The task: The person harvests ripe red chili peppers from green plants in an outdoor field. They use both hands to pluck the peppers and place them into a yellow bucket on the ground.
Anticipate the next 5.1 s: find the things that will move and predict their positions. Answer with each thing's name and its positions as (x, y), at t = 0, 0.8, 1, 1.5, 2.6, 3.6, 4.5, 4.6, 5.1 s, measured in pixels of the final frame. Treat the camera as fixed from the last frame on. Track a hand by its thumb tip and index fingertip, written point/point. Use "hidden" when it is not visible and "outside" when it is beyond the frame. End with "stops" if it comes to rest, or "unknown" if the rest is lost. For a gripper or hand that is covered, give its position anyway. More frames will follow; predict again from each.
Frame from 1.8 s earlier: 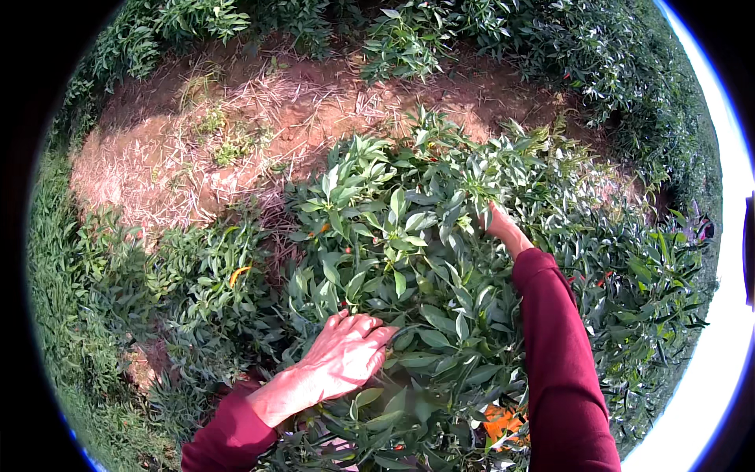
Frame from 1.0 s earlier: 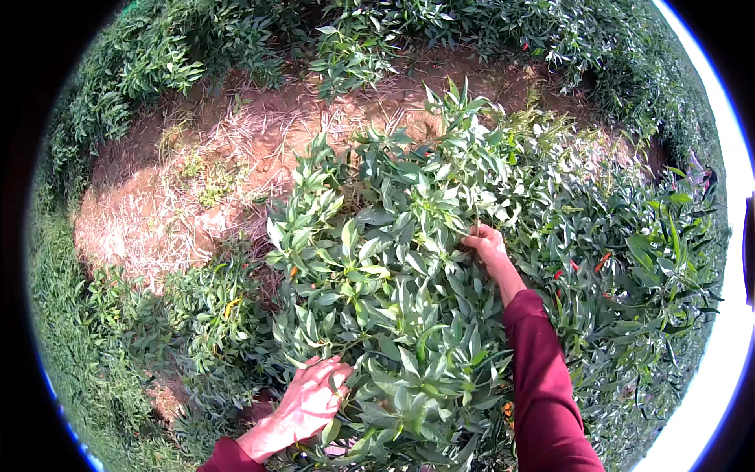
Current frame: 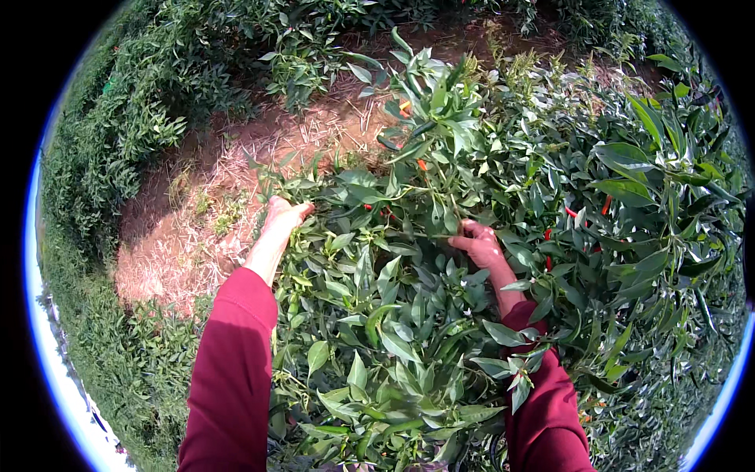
handful of red chili peppers: (307, 212) (403, 188) (414, 191) (410, 189) (433, 200) (540, 240) (517, 281) (519, 271) (536, 239)
leafy chili plant branch: (431, 147) (405, 157) (408, 152) (391, 158) hidden hidden hidden hidden hidden
tall branch with green chilies: (661, 177) (661, 177) (661, 177) (661, 177) (657, 211) (636, 216) (633, 207) (633, 209) (643, 225)
left hand: (303, 206)/(268, 197) (404, 186)/(402, 186) (411, 192)/(411, 192) (399, 192)/(408, 183) (450, 207)/(457, 190) (530, 252)/(541, 246) (528, 284)/(525, 279) (524, 276)/(524, 275) (542, 232)/(542, 229)
right hand: (448, 242)/(450, 233) (448, 259)/(448, 247) (457, 260)/(455, 246) (461, 243)/(449, 240) (637, 284)/(631, 259) (594, 307)/(600, 282) (581, 293)/(581, 268) (577, 301)/(575, 279) (556, 341)/(545, 319)

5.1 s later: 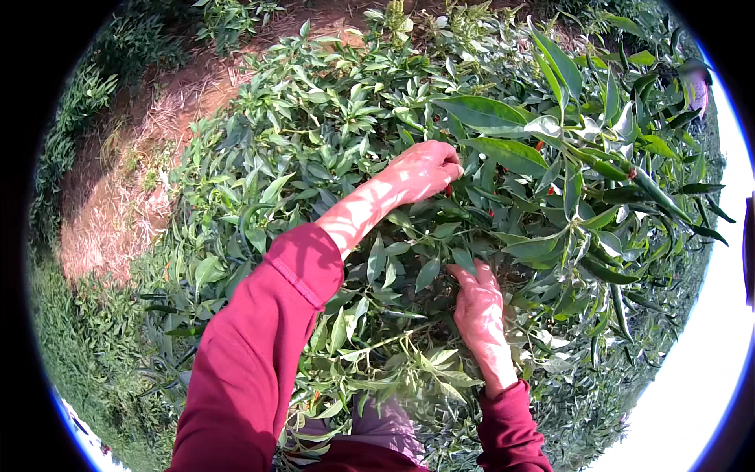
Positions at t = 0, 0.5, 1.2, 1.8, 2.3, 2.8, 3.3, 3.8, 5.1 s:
handful of red chili peppers: (448, 179) hidden hidden (429, 199) (453, 222) (475, 245) (464, 233) (455, 221) hidden
tall branch with green chilies: (572, 177) (548, 163) (570, 179) (565, 189) (566, 192) (566, 200) (588, 195) (577, 194) (579, 136)
left hand: (456, 172)/(457, 170) (457, 199)/(455, 198) (437, 218)/(429, 213) (424, 195)/(432, 200) (503, 195)/(506, 190) (478, 242)/(475, 239) (485, 238)/(479, 234) (483, 232)/(468, 234) (483, 243)/(478, 240)
right hand: (470, 290)/(457, 265) (453, 300)/(441, 279) (444, 302)/(434, 283) (433, 307)/(427, 290) (428, 312)/(425, 297) (433, 313)/(426, 299) (434, 311)/(432, 304) (436, 315)/(431, 302) (494, 212)/(502, 207)

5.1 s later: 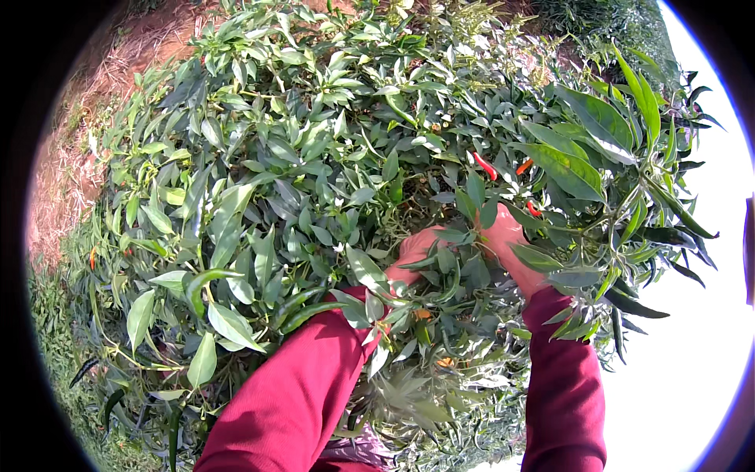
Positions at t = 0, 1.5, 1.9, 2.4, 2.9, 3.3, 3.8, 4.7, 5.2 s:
handful of red chili peppers: hidden hidden hidden hidden hidden hidden (418, 218) outside outside
red chili peppers with leafy sprig: (485, 166) (484, 172) (491, 219) (507, 221) (514, 234) (518, 241) (531, 253) outside outside
tall branch with green chilies: (619, 189) (619, 189) (619, 189) (619, 189) (652, 184) (648, 198) (648, 198) hidden hidden
left hand: (453, 252)/(445, 246) (458, 247)/(460, 241) (452, 262)/(454, 245) (443, 257)/(445, 250) (439, 261)/(441, 253) (434, 260)/(437, 251) (435, 225)/(436, 215) outside outside
right hand: (470, 220)/(478, 215) (495, 169)/(506, 190) (485, 211)/(491, 212) (511, 186)/(504, 184) (550, 189)/(555, 199) (517, 213)/(526, 216) (548, 225)/(530, 208) outside outside

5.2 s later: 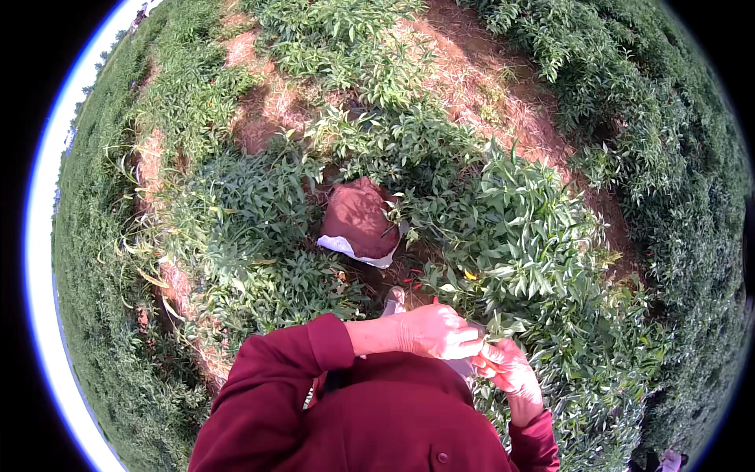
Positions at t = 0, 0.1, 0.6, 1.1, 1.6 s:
handful of red chili peppers: (458, 330) (448, 338) (455, 345) (423, 385) (363, 425)
red chili peppers with leafy sprig: (486, 365) (482, 371) (497, 352) (467, 371) (427, 354)
left hand: (464, 349)/(473, 341) (454, 355)/(456, 348) (461, 355)/(461, 351) (445, 382)/(447, 381) (367, 409)/(372, 406)
right hand: (487, 345)/(478, 351) (475, 350)/(467, 354) (480, 345)/(474, 340) (460, 378)/(456, 378) (405, 352)/(402, 344)

